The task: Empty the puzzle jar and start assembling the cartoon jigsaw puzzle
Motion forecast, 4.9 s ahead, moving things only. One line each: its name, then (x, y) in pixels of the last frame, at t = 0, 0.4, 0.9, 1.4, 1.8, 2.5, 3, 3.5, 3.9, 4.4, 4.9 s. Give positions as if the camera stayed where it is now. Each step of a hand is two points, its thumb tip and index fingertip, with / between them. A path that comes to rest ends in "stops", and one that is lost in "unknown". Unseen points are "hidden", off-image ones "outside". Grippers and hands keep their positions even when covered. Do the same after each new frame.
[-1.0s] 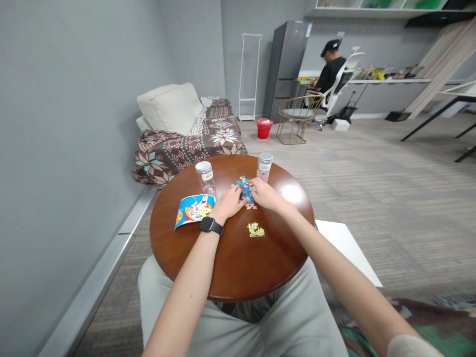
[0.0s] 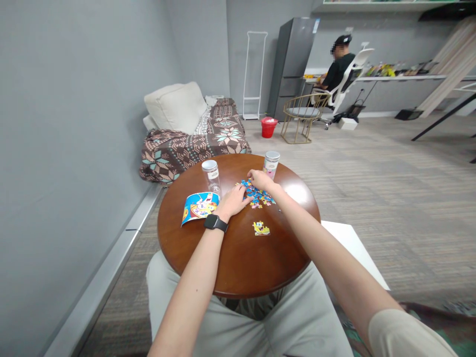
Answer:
left hand: (252, 197)/(247, 195) (251, 197)/(246, 195) (250, 195)/(245, 194) (250, 196)/(245, 194) (253, 197)/(250, 193) (260, 196)/(259, 192) (260, 197)/(258, 194) stops
right hand: (253, 180)/(247, 178) (249, 182)/(248, 180) (248, 183)/(249, 185) (253, 182)/(250, 182) (260, 190)/(261, 188) (261, 193)/(262, 190) (261, 194)/(261, 190) (260, 196)/(261, 192) stops

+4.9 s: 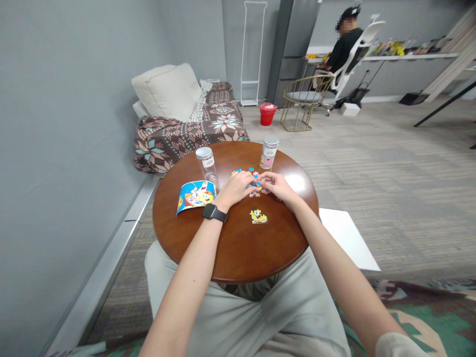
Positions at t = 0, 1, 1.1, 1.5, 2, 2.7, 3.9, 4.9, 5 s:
left hand: (258, 189)/(255, 186) (255, 196)/(258, 196) (255, 198)/(257, 197) (252, 190)/(252, 193) (256, 194)/(253, 192) (241, 182)/(242, 183) (231, 180)/(233, 181) (234, 179)/(237, 180) (237, 179)/(239, 180)
right hand: (259, 185)/(258, 182) (285, 172)/(280, 175) (285, 173)/(280, 176) (285, 174)/(280, 178) (283, 176)/(277, 180) (288, 172)/(282, 177) (259, 181)/(258, 180) (255, 189)/(250, 190) (255, 189)/(251, 190)

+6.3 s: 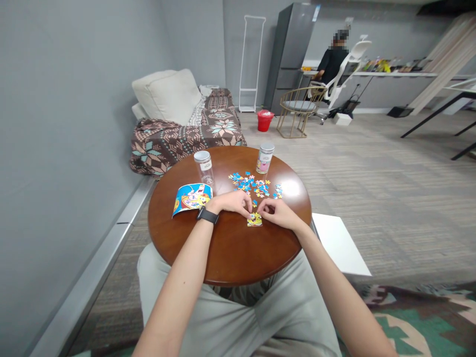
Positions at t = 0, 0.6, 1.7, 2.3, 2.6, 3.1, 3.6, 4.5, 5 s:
blue and yellow puzzle piece: (254, 203) (254, 203) (254, 203) (254, 203) (255, 204) (257, 207) (259, 207) (257, 212) (259, 214)
right hand: (260, 214)/(258, 215) (261, 215)/(259, 216) (265, 225)/(257, 223) (268, 221)/(262, 216) (259, 208)/(255, 202) (259, 209)/(258, 206) (262, 207)/(262, 207) (258, 211)/(255, 212) (265, 211)/(259, 211)

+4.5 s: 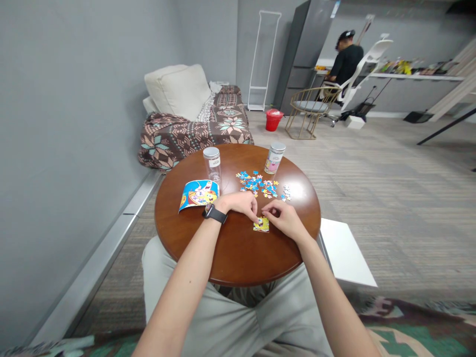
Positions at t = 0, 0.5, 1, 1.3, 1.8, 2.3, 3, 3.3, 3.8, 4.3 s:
left hand: (260, 226)/(252, 219) (259, 226)/(252, 220) (259, 227)/(252, 220) (259, 227)/(252, 220) (259, 220)/(252, 218) (260, 221)/(252, 215) (259, 214)/(251, 212) (236, 183)/(238, 181) (246, 191)/(246, 189) (263, 193)/(264, 189)
right hand: (265, 212)/(262, 212) (272, 212)/(266, 212) (266, 216)/(261, 212) (267, 215)/(262, 212) (275, 211)/(266, 210) (275, 212)/(266, 211) (277, 214)/(267, 215) (277, 214)/(267, 215) (272, 208)/(265, 197) (272, 206)/(268, 201)

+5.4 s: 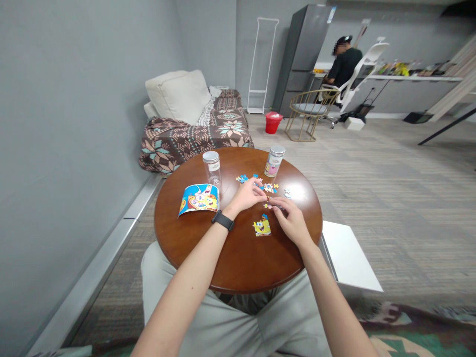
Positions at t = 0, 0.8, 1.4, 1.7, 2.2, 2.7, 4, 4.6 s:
left hand: (266, 200)/(263, 189) (278, 203)/(267, 190) (236, 184)/(237, 177) (231, 186)/(236, 183) (233, 188)/(238, 187) (234, 195)/(239, 192) (268, 201)/(270, 195) (232, 182)/(237, 184)
right hand: (274, 207)/(266, 203) (278, 204)/(281, 203) (280, 202)/(280, 201) (277, 204)/(274, 203) (290, 205)/(286, 200) (290, 207)/(287, 200) (283, 205)/(279, 206) (283, 206)/(279, 208)

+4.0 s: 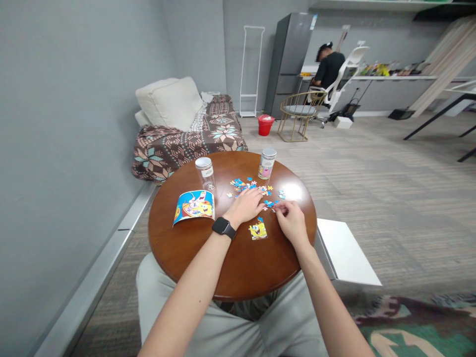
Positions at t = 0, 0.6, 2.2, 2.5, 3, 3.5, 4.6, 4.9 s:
left hand: (264, 204)/(265, 198) (226, 187)/(232, 188) (249, 196)/(242, 183) (244, 193)/(235, 181) (240, 192)/(237, 184) (236, 192)/(237, 188) (234, 192)/(238, 190) (237, 187)/(236, 185)
right hand: (278, 207)/(275, 208) (278, 208)/(274, 210) (260, 192)/(257, 185) (251, 181)/(244, 177) (254, 181)/(245, 179) (245, 190)/(238, 187) (245, 191)/(238, 188) (245, 188)/(240, 182)

